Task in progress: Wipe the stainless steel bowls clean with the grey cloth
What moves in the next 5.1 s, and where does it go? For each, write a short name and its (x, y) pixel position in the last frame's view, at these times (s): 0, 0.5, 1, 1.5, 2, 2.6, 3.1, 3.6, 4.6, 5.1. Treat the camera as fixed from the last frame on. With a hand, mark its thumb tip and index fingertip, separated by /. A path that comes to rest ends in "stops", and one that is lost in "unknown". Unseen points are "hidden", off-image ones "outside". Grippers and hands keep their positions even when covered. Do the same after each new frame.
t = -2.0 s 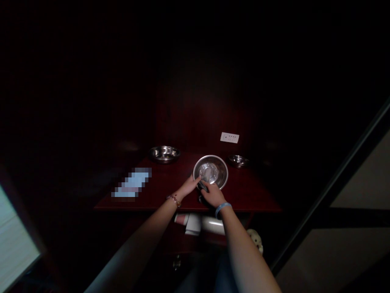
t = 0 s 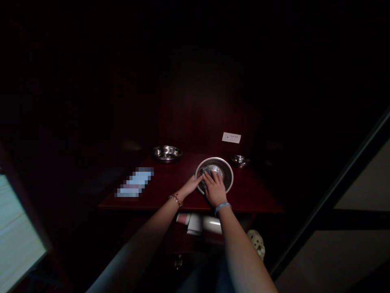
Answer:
grey cloth: (206, 180) (214, 174) (220, 179) (215, 183) (210, 188) (207, 190) (208, 190) (207, 191) (209, 190) (210, 189)
right hand: (206, 188)/(202, 175) (212, 182)/(214, 169) (216, 182)/(218, 178) (213, 186)/(216, 187) (209, 188)/(209, 187) (208, 190)/(204, 184) stops

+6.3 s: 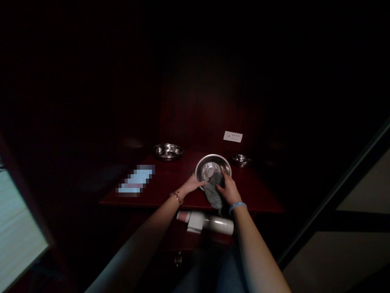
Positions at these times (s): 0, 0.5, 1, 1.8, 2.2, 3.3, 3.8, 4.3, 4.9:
grey cloth: (213, 190) (214, 191) (218, 187) (208, 184) (206, 184) (213, 187) (209, 186) (210, 185) (208, 182)
left hand: (208, 183)/(205, 168) (207, 180)/(203, 165) (207, 180)/(202, 164) (204, 172)/(202, 167) (203, 172)/(203, 167) (210, 180)/(205, 168) (204, 173)/(205, 169) stops
right hand: (218, 185)/(221, 171) (218, 192)/(222, 186) (225, 183)/(225, 182) (202, 196)/(203, 180) (204, 197)/(203, 181) (203, 194)/(210, 182) (200, 194)/(205, 181) (204, 195)/(207, 184) (211, 185)/(210, 178)

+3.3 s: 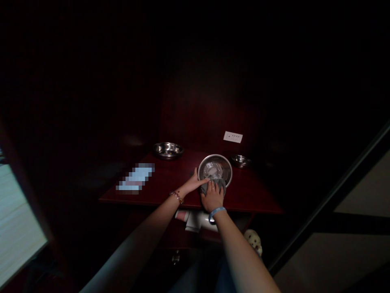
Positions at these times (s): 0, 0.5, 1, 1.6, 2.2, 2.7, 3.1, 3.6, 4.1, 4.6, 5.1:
grey cloth: (212, 186) (208, 186) (209, 185) (207, 181) (216, 189) (217, 189) (215, 188) (207, 192) (204, 186) (206, 188) (208, 187)
left hand: (209, 179)/(204, 168) (203, 173)/(204, 169) (202, 173)/(204, 170) (202, 173)/(203, 169) (202, 173)/(203, 169) (202, 173)/(203, 169) (202, 173)/(203, 169) (202, 174)/(203, 169) (201, 173)/(203, 169) (201, 172)/(202, 171) (205, 175)/(204, 168)
right hand: (202, 193)/(209, 181) (199, 194)/(204, 181) (203, 195)/(206, 184) (209, 185)/(209, 178) (221, 186)/(220, 183) (224, 187)/(222, 184) (223, 187)/(220, 183) (211, 189)/(208, 180) (202, 195)/(204, 179) (209, 195)/(204, 183) (209, 195)/(206, 182)

